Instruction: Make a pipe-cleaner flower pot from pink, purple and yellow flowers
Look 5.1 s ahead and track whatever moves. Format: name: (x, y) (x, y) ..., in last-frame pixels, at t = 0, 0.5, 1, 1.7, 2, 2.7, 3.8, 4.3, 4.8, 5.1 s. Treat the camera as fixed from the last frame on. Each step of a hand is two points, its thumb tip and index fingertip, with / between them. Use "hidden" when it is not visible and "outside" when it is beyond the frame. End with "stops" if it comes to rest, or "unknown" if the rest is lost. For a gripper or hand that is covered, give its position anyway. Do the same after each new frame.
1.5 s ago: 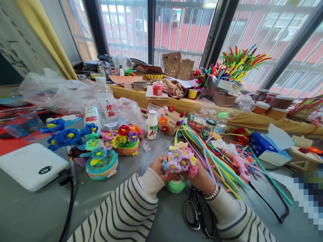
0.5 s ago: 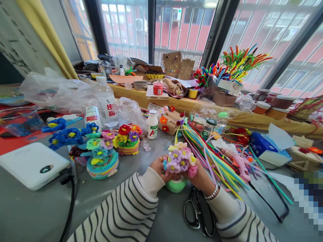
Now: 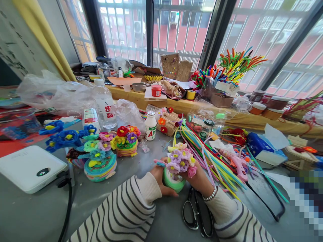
pink, purple and yellow pipe-cleaner flower bunch: (180, 159) (200, 146) (206, 141) (205, 141) (209, 140) (212, 145) (202, 142) (201, 142) (206, 143) (204, 142)
green pipe-cleaner pot: (174, 181) (176, 162) (183, 158) (182, 159) (185, 159) (186, 162) (183, 162) stops
left hand: (177, 195)/(174, 162) (179, 174)/(176, 150) (182, 170)/(184, 151) (182, 174)/(182, 150) (181, 168)/(184, 154) (174, 164)/(185, 148) (172, 166)/(175, 156) (170, 166)/(171, 157) (173, 166)/(185, 151) (173, 168)/(184, 153)
right hand: (175, 171)/(171, 158) (187, 153)/(189, 142) (193, 147)/(191, 141) (192, 149)/(191, 144) (195, 147)/(195, 143) (197, 154)/(197, 146) (190, 150)/(189, 142) (188, 151)/(189, 142) (192, 152)/(190, 147) (190, 153)/(190, 143)

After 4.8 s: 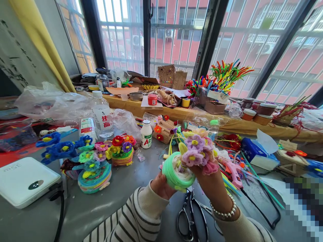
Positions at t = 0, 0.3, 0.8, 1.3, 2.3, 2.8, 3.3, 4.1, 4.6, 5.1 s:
pink, purple and yellow pipe-cleaner flower bunch: (197, 151) (196, 150) (194, 151) (193, 151) (186, 143) (190, 147) (188, 148) (188, 147) (185, 144) (191, 147)
left hand: (166, 174)/(179, 159) (167, 177)/(178, 161) (165, 176)/(175, 163) (164, 176)/(176, 163) (166, 174)/(172, 161) (165, 172)/(173, 161) (166, 175)/(173, 158) (166, 174)/(170, 162) (164, 167)/(182, 164) (166, 166)/(187, 170)
right hand: (184, 160)/(183, 155) (183, 161)/(183, 151) (182, 162)/(182, 151) (180, 163)/(180, 151) (184, 161)/(181, 150) (183, 164)/(181, 149) (178, 168)/(180, 147) (181, 161)/(182, 145) (183, 162)/(179, 149) (184, 164)/(180, 153)

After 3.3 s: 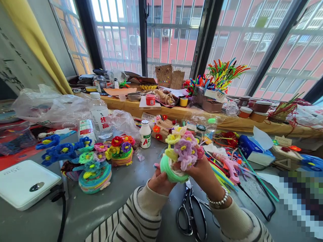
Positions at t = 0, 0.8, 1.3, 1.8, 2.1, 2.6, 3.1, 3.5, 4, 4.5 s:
pink, purple and yellow pipe-cleaner flower bunch: (185, 147) (185, 145) (182, 142) (189, 146) (189, 145) (187, 147) (191, 156) (195, 149) (193, 153) (193, 160)
green pipe-cleaner pot: (174, 168) (176, 170) (176, 171) (177, 175) (178, 174) (173, 171) (174, 169) (175, 167) (173, 170) (170, 174)
left hand: (165, 173)/(171, 157) (165, 172)/(168, 161) (163, 165)/(180, 163) (165, 165)/(185, 168) (164, 166)/(184, 167) (161, 164)/(178, 164) unknown
right hand: (176, 166)/(178, 145) (179, 159)/(179, 143) (181, 160)/(177, 148) (181, 162)/(178, 151) (181, 162)/(179, 147) (178, 163)/(177, 148) (180, 166)/(178, 162) (182, 160)/(179, 155) (183, 162)/(175, 159) (181, 170)/(175, 163)

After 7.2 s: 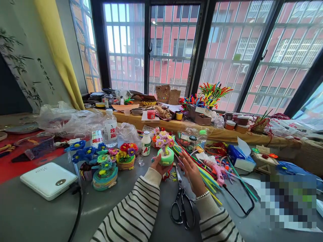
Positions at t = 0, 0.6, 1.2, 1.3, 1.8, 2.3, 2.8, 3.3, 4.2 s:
pink, purple and yellow pipe-cleaner flower bunch: (164, 140) (186, 151) (189, 150) (188, 150) (181, 151) (177, 151) (180, 154) (179, 155) (186, 160)
green pipe-cleaner pot: (166, 157) (179, 171) (179, 168) (179, 168) (177, 172) (174, 174) (177, 178) (177, 178) (181, 182)
left hand: (161, 154)/(165, 153) (171, 163)/(181, 167) (170, 167)/(178, 166) (172, 170)/(177, 165) (174, 164)/(177, 159) (176, 166)/(175, 161) (178, 168)/(178, 163) (178, 169)/(178, 163) (175, 195)/(187, 180)
right hand: (184, 160)/(182, 152) (183, 161)/(180, 161) (186, 157)/(180, 156) (185, 157)/(180, 156) (180, 161)/(176, 158) (181, 164)/(182, 161) (181, 164)/(180, 162) (181, 165)/(180, 167) (184, 172)/(182, 169)

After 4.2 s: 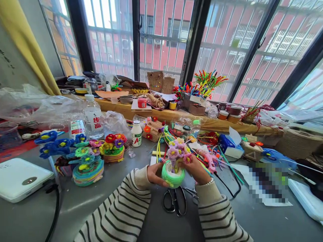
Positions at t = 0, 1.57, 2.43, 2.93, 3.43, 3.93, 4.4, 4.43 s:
pink, purple and yellow pipe-cleaner flower bunch: (179, 151) hidden (194, 153) (191, 148) (192, 154) (186, 155) hidden hidden
green pipe-cleaner pot: (173, 174) (169, 162) (171, 162) (172, 162) (169, 165) (162, 164) (160, 154) (160, 154)
left hand: (167, 188)/(180, 171) (167, 179)/(169, 150) unknown

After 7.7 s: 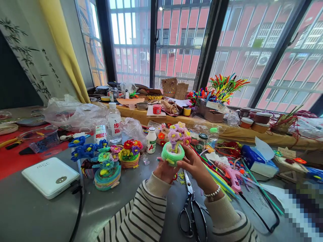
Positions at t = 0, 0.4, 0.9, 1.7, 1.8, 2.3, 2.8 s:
pink, purple and yellow pipe-cleaner flower bunch: (179, 134) (188, 138) (175, 135) (181, 136) (184, 137) (188, 142) (183, 143)
green pipe-cleaner pot: (173, 154) (178, 155) (176, 152) (180, 155) (181, 156) (185, 163) (182, 162)
left hand: (166, 160)/(169, 152) (168, 155)/(175, 150) (169, 149)/(174, 145) (173, 150)/(177, 147) (175, 151)/(179, 148) (183, 155)/(181, 150) (182, 158)/(176, 151)
right hand: (179, 162)/(180, 144) (180, 163)/(182, 146) (204, 147)/(189, 141) (192, 150)/(190, 143) (188, 154)/(187, 145) (191, 152)/(188, 148) (188, 152)/(185, 149)

